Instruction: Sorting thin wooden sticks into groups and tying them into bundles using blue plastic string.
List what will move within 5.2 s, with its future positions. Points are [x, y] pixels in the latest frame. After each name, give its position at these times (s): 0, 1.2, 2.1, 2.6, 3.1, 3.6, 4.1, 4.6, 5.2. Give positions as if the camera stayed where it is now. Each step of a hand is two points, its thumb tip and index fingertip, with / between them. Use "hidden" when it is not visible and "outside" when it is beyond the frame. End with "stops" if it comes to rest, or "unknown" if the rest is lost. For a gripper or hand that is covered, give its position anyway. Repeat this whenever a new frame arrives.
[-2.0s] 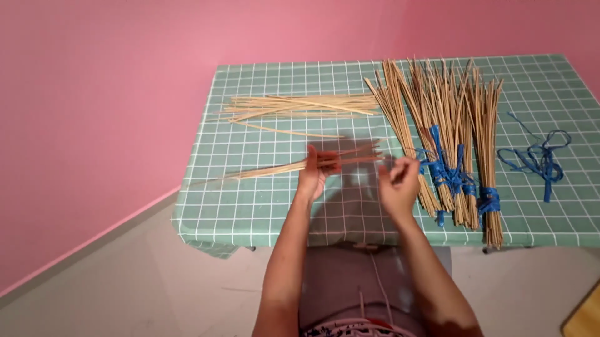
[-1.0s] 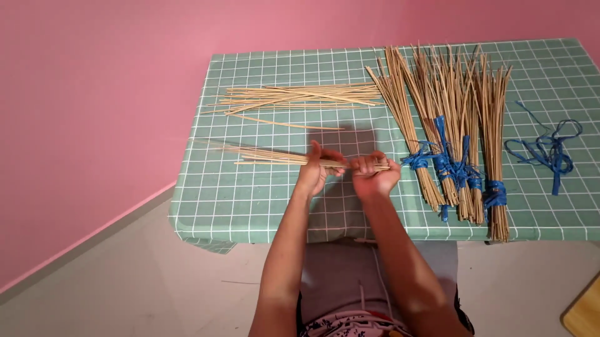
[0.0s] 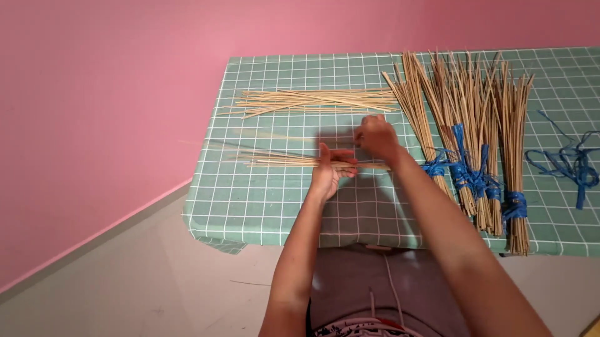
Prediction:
few thin wooden sticks: hidden hidden hidden hidden hidden hidden [316, 115] [302, 116] [303, 144]
left hand: [318, 143]/[351, 150] [329, 142]/[355, 141] [329, 146]/[355, 156] [326, 144]/[356, 157] [320, 143]/[351, 152] [320, 141]/[351, 153] [321, 138]/[352, 149] [321, 138]/[347, 138] [334, 146]/[342, 136]
right hand: [356, 133]/[361, 130] [423, 137]/[395, 125] [419, 157]/[399, 154] [413, 159]/[397, 157] [436, 135]/[431, 136] [373, 122]/[377, 101] [383, 123]/[378, 124] [394, 143]/[382, 139] [395, 159]/[391, 158]

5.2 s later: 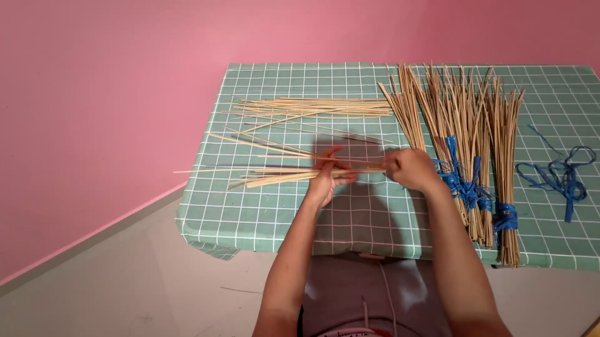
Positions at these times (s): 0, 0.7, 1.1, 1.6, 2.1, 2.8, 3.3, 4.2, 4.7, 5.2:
bunch of thin wooden sticks: [306, 174] [307, 172] [308, 167] [315, 173] [313, 176] [308, 169] [303, 170] [313, 176] [318, 176] [304, 168]
single wooden stick: hidden [298, 149] [298, 149] [298, 149] [298, 149] [298, 149] [331, 93] hidden hidden hidden
left hand: [332, 155]/[339, 146] [329, 152]/[343, 157] [321, 150]/[342, 160] [337, 156]/[351, 162] [337, 156]/[353, 160] [315, 150]/[335, 165] [321, 152]/[338, 147] [338, 157]/[355, 163] [337, 156]/[356, 170] [326, 152]/[341, 171]
right hand: [391, 169]/[387, 169] [374, 165]/[378, 166] [373, 171]/[372, 168] [419, 160]/[391, 148] [409, 166]/[390, 159] [376, 173]/[389, 170] [404, 162]/[402, 159] [407, 163]/[400, 155] [423, 167]/[405, 164] [377, 143]/[373, 137]

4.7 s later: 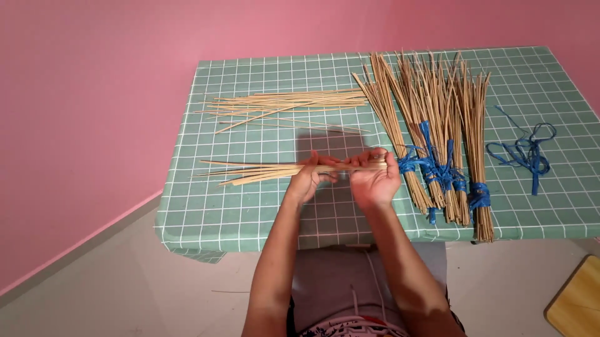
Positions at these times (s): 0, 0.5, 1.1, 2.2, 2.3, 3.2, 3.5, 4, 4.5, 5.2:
bunch of thin wooden sticks: [296, 169] [282, 163] [282, 165] [291, 165] [290, 165] [289, 169] [287, 167] [283, 162] stops
very thin wooden stick: [311, 124] [311, 124] [291, 139] hidden hidden hidden hidden hidden hidden hidden
left hand: [313, 148]/[333, 161] [303, 145]/[319, 163] [306, 148]/[321, 163] [312, 151]/[321, 153] [316, 153]/[325, 157] [305, 149]/[318, 165] [303, 147]/[316, 167] [294, 144]/[308, 164] stops
right hand: [395, 152]/[378, 150] [352, 133]/[347, 127] [348, 135]/[349, 140] [402, 147]/[371, 140] [400, 150]/[366, 137] [396, 152]/[370, 155] [388, 152]/[376, 151] [391, 130]/[384, 118] [353, 97]/[346, 89] [354, 115]/[351, 116]

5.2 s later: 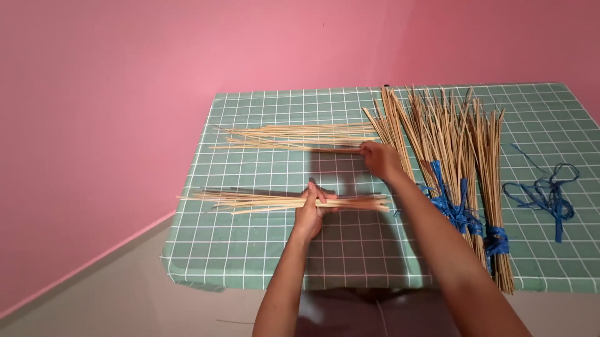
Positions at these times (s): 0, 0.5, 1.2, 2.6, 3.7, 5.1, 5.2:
bunch of thin wooden sticks: [291, 202] [288, 204] [306, 208] [298, 208] [295, 210] stops
few thin wooden sticks: [295, 147] [295, 191] hidden hidden hidden hidden hidden
left hand: [307, 181]/[323, 200] [316, 183]/[329, 181] [330, 191]/[337, 193] [323, 189]/[337, 208] [315, 186]/[335, 210] [313, 185]/[338, 185] [309, 185]/[334, 182]
right hand: [367, 151]/[363, 151] [374, 190]/[370, 185] [428, 198]/[386, 179] [411, 198]/[386, 194] [415, 199]/[387, 193] [399, 194]/[388, 192] [401, 185]/[392, 182]

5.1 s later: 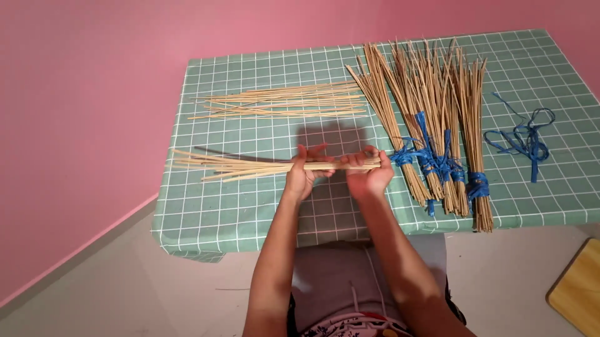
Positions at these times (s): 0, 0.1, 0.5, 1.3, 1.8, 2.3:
pile of thin wooden sticks: [284, 102] [284, 102] [284, 102] [281, 94] [286, 115] [292, 138]
right hand: [383, 149]/[372, 146] [384, 139]/[376, 136] [371, 107]/[366, 105] [308, 111]/[314, 82] [317, 125]/[314, 121] [331, 146]/[333, 136]

